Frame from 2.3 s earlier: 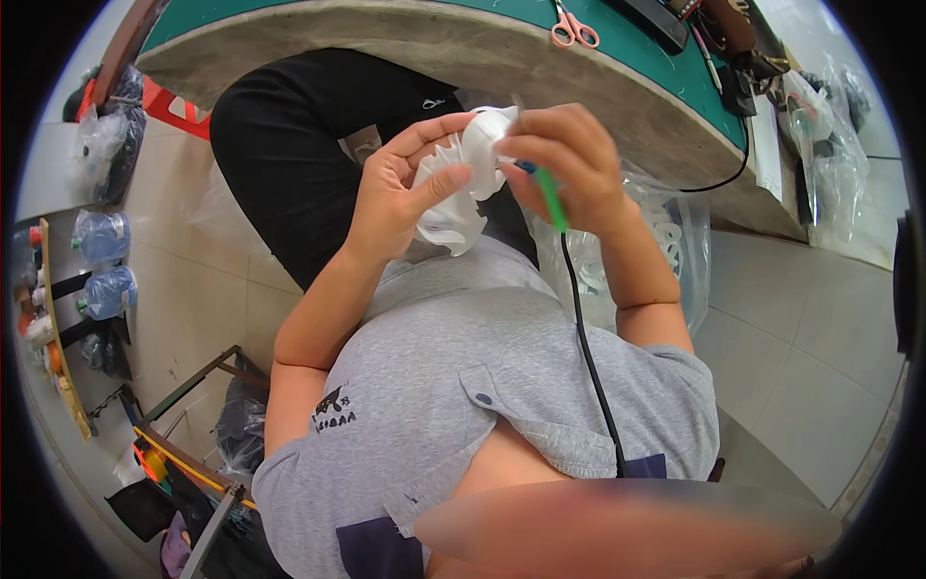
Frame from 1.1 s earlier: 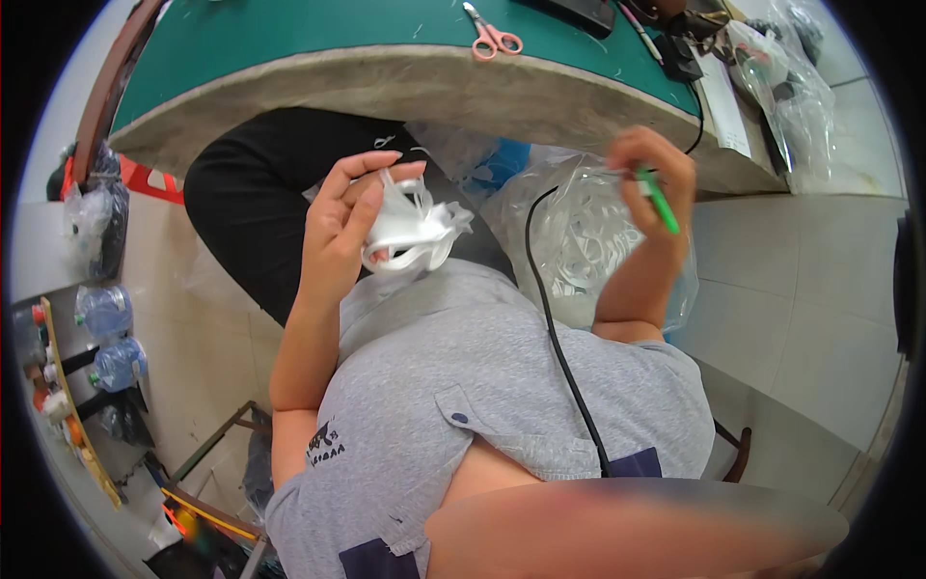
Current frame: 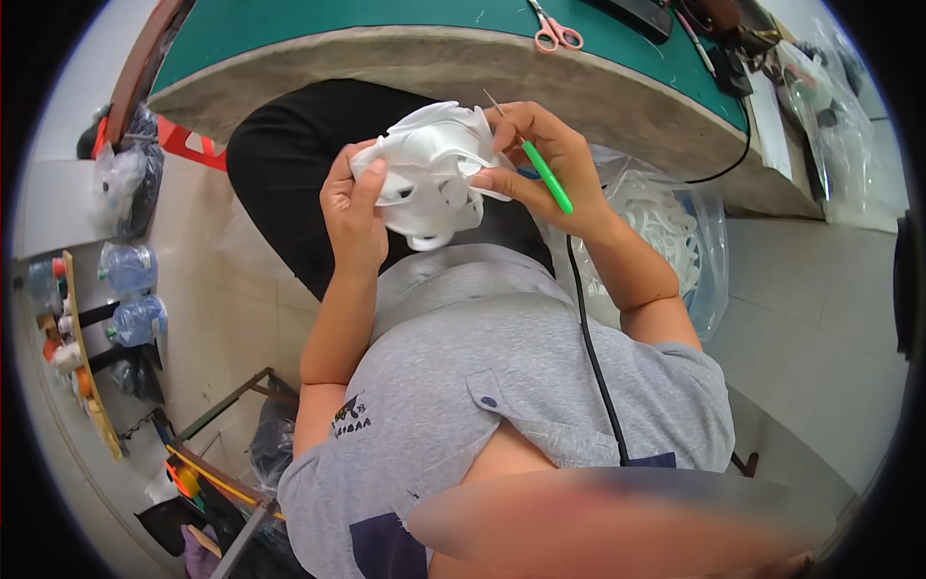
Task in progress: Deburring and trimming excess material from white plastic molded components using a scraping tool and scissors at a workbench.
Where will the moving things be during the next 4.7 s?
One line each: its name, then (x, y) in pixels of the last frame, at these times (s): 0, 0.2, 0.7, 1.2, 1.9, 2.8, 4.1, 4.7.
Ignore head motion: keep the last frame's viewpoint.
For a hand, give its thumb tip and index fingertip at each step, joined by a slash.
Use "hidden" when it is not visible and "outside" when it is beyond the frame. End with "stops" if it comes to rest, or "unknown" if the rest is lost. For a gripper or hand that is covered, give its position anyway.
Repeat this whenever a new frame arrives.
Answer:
green-handled scraping tool: (544, 172) (538, 174) (536, 198) (589, 116) (751, 255) (524, 188) (529, 209) (586, 111)
bunch of white molded plastic parts: (428, 171) (426, 181) (423, 196) (442, 198) (453, 171) (463, 206) (424, 191) (436, 197)
white molded plastic loop: hidden hidden hidden (467, 182) (664, 184) hidden hidden hidden
left hand: (376, 159)/(385, 139) (410, 171)/(406, 145) (427, 176)/(426, 155) (421, 188)/(442, 134) (378, 143)/(387, 116) (471, 229)/(455, 145) (425, 162)/(430, 160) (428, 187)/(440, 129)
right hand: (479, 180)/(495, 150) (489, 155)/(482, 127) (466, 186)/(479, 170) (543, 115)/(527, 140) (745, 201)/(751, 204) (482, 190)/(504, 181) (472, 200)/(467, 181) (537, 130)/(520, 131)

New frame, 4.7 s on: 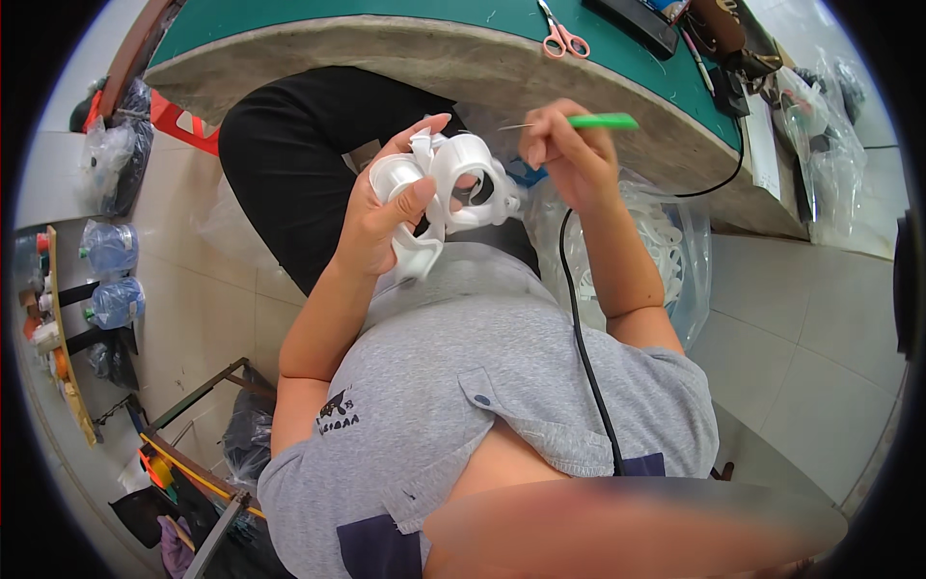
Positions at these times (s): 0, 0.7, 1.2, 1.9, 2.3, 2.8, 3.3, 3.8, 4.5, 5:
green-handled scraping tool: (593, 122) (674, 250) (571, 170) (531, 185) (595, 135) (679, 131) (703, 190) (717, 236) (552, 214) (536, 215)
bunch of white molded plastic parts: (437, 195) (484, 200) (476, 197) (459, 215) (447, 211) (372, 203) (424, 182) (436, 178) (439, 190) (439, 185)
white molded plastic loop: hidden hidden hidden hidden (511, 130) (658, 176) (692, 185) (668, 222) hidden hidden
left hand: (432, 184)/(445, 127) (411, 178)/(453, 117) (418, 133)/(461, 138) (470, 197)/(462, 169) (410, 231)/(420, 181) (354, 178)/(355, 161) (415, 182)/(409, 145) (421, 181)/(414, 161) (429, 145)/(428, 146) (439, 151)/(441, 147)
right hand: (543, 136)/(526, 136) (659, 192)/(686, 195) (534, 140)/(539, 125) (486, 185)/(498, 176) (552, 104)/(560, 110) (647, 126)/(658, 125) (714, 160)/(710, 162) (699, 214)/(705, 224) (494, 181)/(485, 167) (480, 178)/(471, 166)

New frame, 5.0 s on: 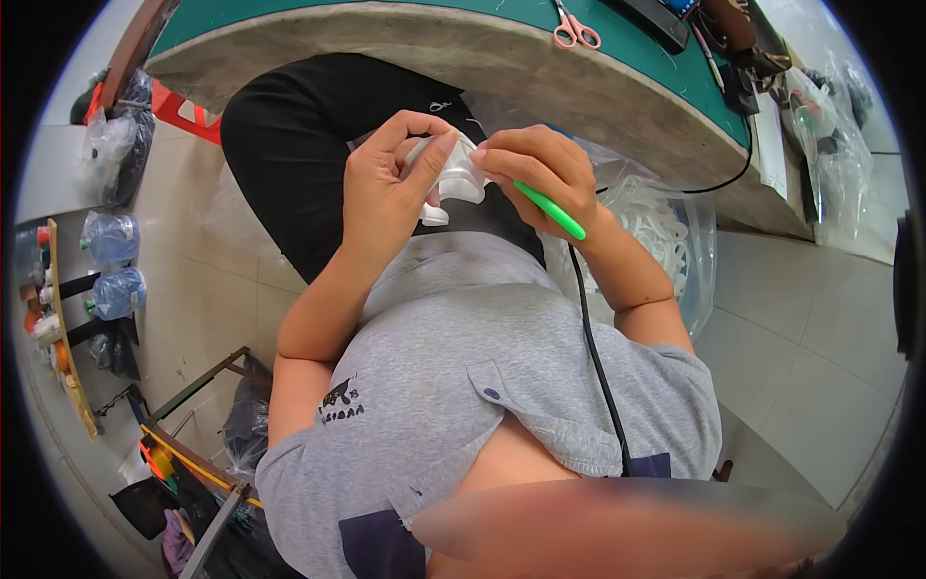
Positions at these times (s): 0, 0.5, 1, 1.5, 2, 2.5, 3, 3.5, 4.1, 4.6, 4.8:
green-handled scraping tool: (547, 208) (581, 105) (546, 134) (536, 139) (552, 139) (557, 164) (541, 139) (631, 76) (567, 136) (563, 166) (558, 166)
pink-handled scissors: (572, 26) (572, 26) (572, 26) (572, 26) (572, 26) (572, 26) (572, 26) (572, 26) (529, 128) (526, 164) (522, 165)
bunch of white molded plastic parts: (450, 175) (453, 165) (461, 176) (458, 191) (455, 185) (454, 186) (458, 187) (454, 183) (447, 190) stops
left hand: (451, 141)/(453, 137) (466, 182)/(460, 114) (453, 165)/(443, 130) (446, 171)/(457, 169) (445, 168)/(457, 162) (454, 170)/(446, 160) (446, 164)/(442, 161) (448, 174)/(450, 153) (452, 190)/(457, 156) stops
right hand: (491, 170)/(483, 157) (540, 113)/(516, 117) (496, 137)/(482, 122) (477, 150)/(485, 133) (492, 129)/(483, 116) (487, 177)/(491, 175) (485, 141)/(488, 147) (588, 26)/(582, 24) (543, 146)/(534, 119) (547, 183)/(537, 156) (547, 183)/(532, 156)

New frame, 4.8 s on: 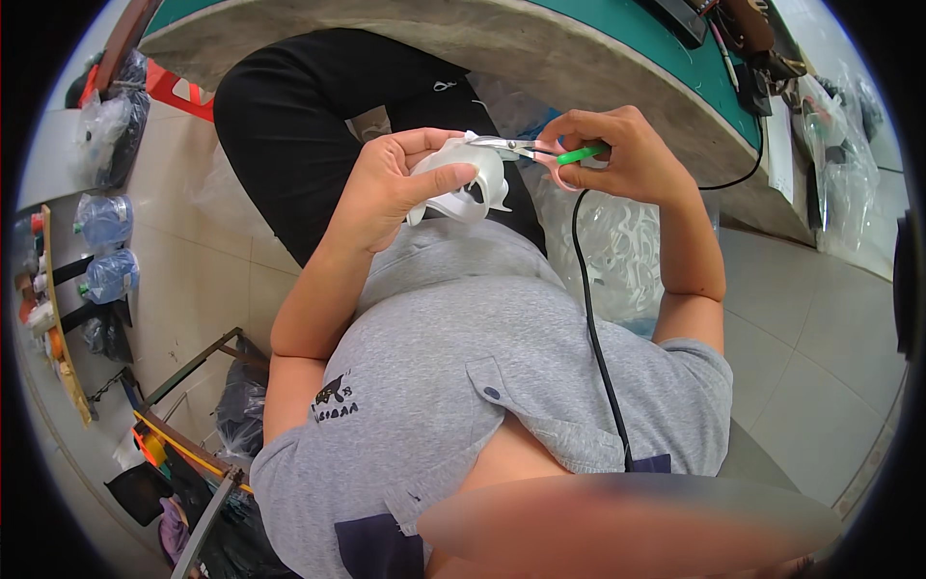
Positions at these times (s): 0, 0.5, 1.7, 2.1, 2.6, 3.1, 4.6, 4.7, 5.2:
green-handled scraping tool: (576, 155) (570, 146) (527, 133) (598, 74) (524, 73) (503, 81) (624, 93) (622, 132) (598, 125)
pink-handled scissors: (538, 152) (534, 152) outside outside outside outside (590, 87) (582, 140) (562, 144)
bunch of white molded plastic parts: (460, 179) (463, 183) (457, 145) (487, 113) (477, 121) (459, 99) (472, 148) stops
left hand: (470, 171)/(472, 140) (475, 183)/(477, 156) (410, 106)/(430, 110) (386, 89)/(412, 105) (497, 138)/(458, 75) (468, 119)/(451, 113) (463, 140)/(474, 124) (471, 141)/(480, 125) (475, 147)/(481, 131)
right hand: (563, 171)/(549, 143) (566, 167)/(545, 139) (487, 158)/(499, 142) (585, 63)/(573, 69) (512, 72)/(489, 94) (473, 92)/(459, 81) (595, 104)/(584, 86) (611, 157)/(587, 128) (598, 164)/(571, 130)

